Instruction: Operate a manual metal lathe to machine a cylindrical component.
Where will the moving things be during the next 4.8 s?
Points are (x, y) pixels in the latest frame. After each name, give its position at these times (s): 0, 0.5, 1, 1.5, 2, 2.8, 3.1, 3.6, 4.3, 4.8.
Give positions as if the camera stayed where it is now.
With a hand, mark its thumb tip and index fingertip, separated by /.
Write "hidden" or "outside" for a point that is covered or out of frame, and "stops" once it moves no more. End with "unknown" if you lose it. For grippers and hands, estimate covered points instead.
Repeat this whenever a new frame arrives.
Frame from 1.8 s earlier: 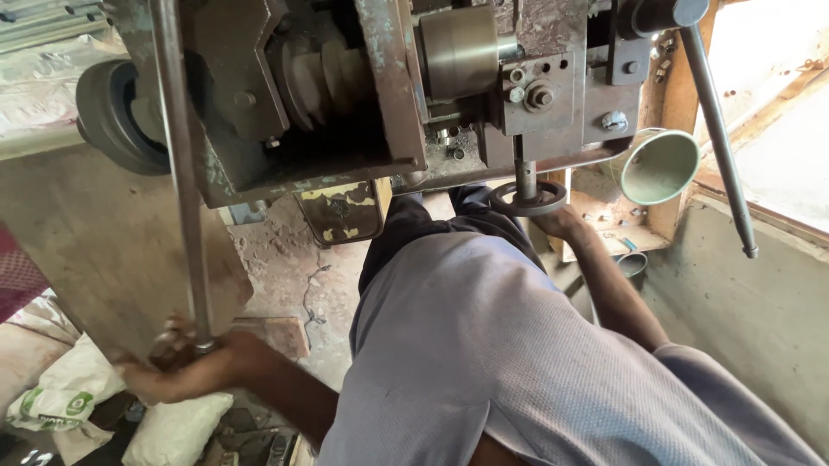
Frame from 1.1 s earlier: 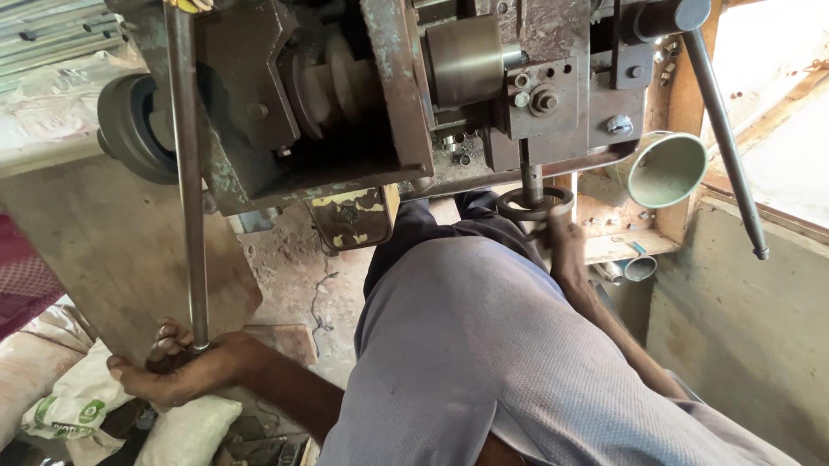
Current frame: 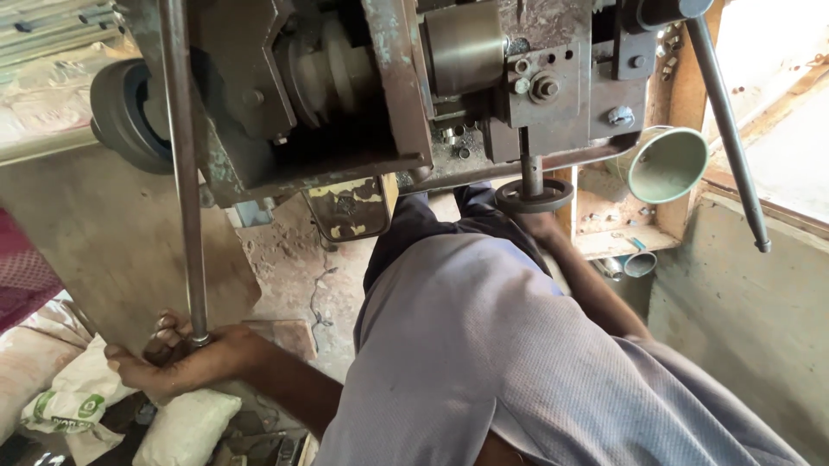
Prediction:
left hand: (121, 377)/(117, 338) (187, 346)/(144, 361) (111, 378)/(104, 342) (117, 379)/(109, 343) (119, 377)/(111, 341) (118, 375)/(104, 341) (188, 329)/(145, 367) (149, 354)/(113, 354) (147, 339)/(110, 359) (130, 369)/(116, 336)
right hand: (509, 199)/(513, 203) (517, 197)/(512, 197) (534, 198)/(530, 192) (595, 184)/(553, 195) (598, 179)/(553, 196) (550, 219)/(538, 216) (523, 199)/(519, 196) (539, 197)/(538, 194) (598, 182)/(554, 196) (558, 198)/(531, 211)

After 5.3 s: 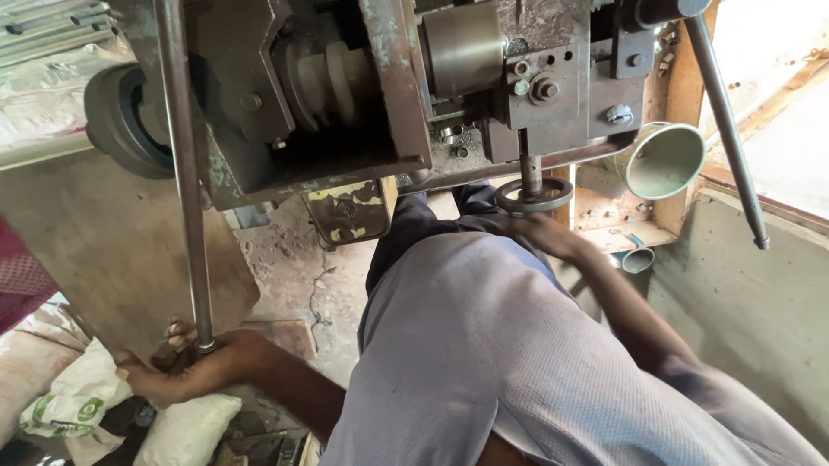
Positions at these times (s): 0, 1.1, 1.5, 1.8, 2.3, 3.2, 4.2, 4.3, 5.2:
left hand: (165, 333)/(127, 366) (166, 334)/(119, 365) (144, 363)/(118, 345) (135, 373)/(127, 339) (133, 374)/(119, 341) (170, 341)/(124, 367) (157, 352)/(140, 349) (165, 339)/(124, 364) (163, 344)/(119, 363)
right hand: (506, 219)/(503, 204) (596, 180)/(556, 185) (599, 174)/(553, 186) (554, 191)/(529, 208) (514, 220)/(507, 220) (529, 217)/(523, 222) (504, 204)/(505, 207) (504, 208)/(505, 213) (557, 215)/(541, 199)

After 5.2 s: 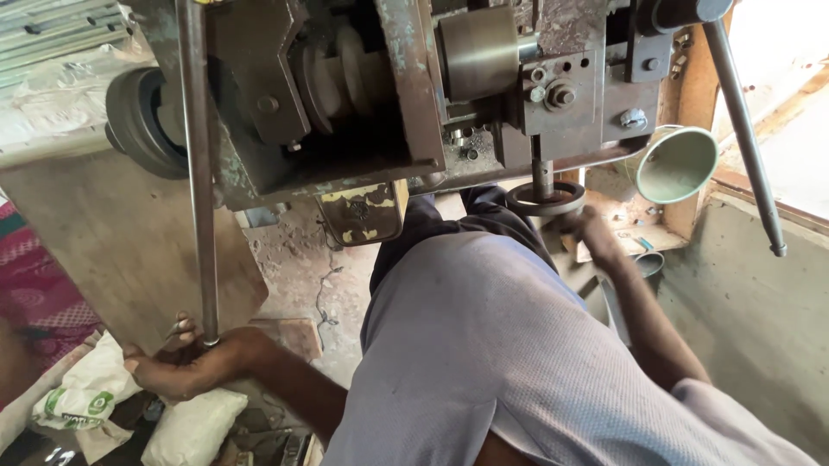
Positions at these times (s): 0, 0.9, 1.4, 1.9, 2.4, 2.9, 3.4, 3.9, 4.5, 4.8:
left hand: (175, 345)/(132, 364) (180, 343)/(132, 362) (179, 340)/(137, 362) (212, 319)/(162, 367) (178, 350)/(136, 363) (178, 343)/(137, 362) (178, 345)/(143, 360) (201, 315)/(145, 364) (175, 339)/(137, 362) (177, 356)/(138, 360)
right hand: (565, 224)/(549, 207) (611, 184)/(562, 193) (524, 202)/(523, 212) (531, 199)/(518, 202) (542, 200)/(540, 195) (612, 186)/(566, 188) (597, 194)/(560, 202) (544, 233)/(533, 236) (554, 222)/(545, 225) (521, 219)/(511, 224)

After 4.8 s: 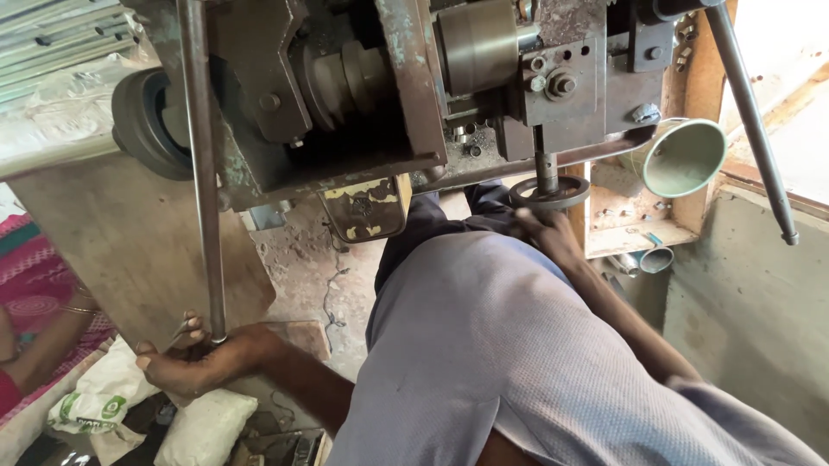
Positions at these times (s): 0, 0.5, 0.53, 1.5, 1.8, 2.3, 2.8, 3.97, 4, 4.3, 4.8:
left hand: (180, 354)/(141, 358) (171, 361)/(145, 338) (162, 364)/(144, 335) (203, 319)/(152, 362) (145, 374)/(136, 336) (174, 357)/(139, 350) (165, 370)/(146, 332) (211, 316)/(167, 363) (212, 319)/(167, 364) (175, 335)/(137, 360) (180, 336)/(142, 355)
right hand: (524, 212)/(514, 218) (618, 173)/(573, 186) (618, 173)/(575, 183) (510, 208)/(506, 212) (519, 197)/(511, 196) (525, 209)/(517, 223) (616, 174)/(571, 183) (533, 190)/(522, 190) (539, 185)/(525, 185) (546, 221)/(543, 211) (596, 186)/(563, 203)

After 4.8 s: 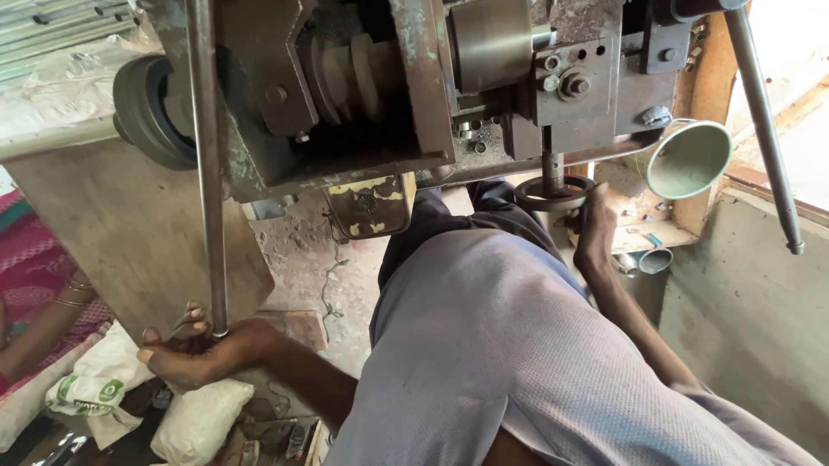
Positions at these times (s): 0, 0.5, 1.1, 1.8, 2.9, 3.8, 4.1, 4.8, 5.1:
left hand: (181, 335)/(143, 354) (169, 359)/(152, 332) (191, 318)/(149, 364) (160, 360)/(137, 338) (143, 370)/(159, 332) (212, 326)/(167, 368) (135, 363)/(152, 326) (139, 365)/(159, 330) (142, 368)/(159, 328)
right hand: (599, 188)/(565, 204) (623, 175)/(576, 187) (576, 200)/(562, 195) (551, 220)/(538, 224) (618, 172)/(566, 186) (528, 203)/(526, 193) (529, 222)/(523, 222) (620, 178)/(569, 180) (616, 175)/(569, 187)

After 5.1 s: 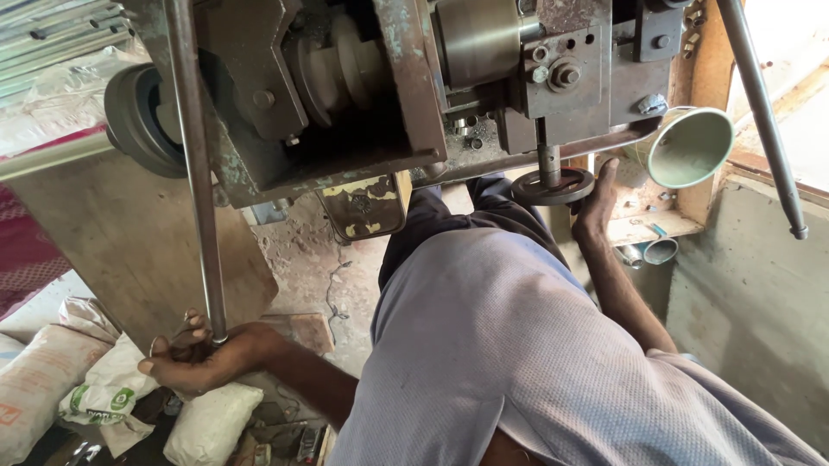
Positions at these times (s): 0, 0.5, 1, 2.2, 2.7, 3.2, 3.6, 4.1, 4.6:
left hand: (149, 376)/(165, 336) (153, 377)/(162, 340) (211, 328)/(169, 368) (150, 377)/(170, 340) (151, 377)/(168, 341) (195, 334)/(158, 371) (149, 374)/(165, 336) (159, 380)/(170, 343) (163, 375)/(173, 339)
right hand: (617, 166)/(570, 180) (518, 204)/(519, 205) (528, 204)/(524, 205) (625, 169)/(573, 178) (571, 184)/(550, 202) (523, 219)/(515, 215) (507, 209)/(516, 218) (548, 207)/(542, 220) (619, 168)/(569, 179)

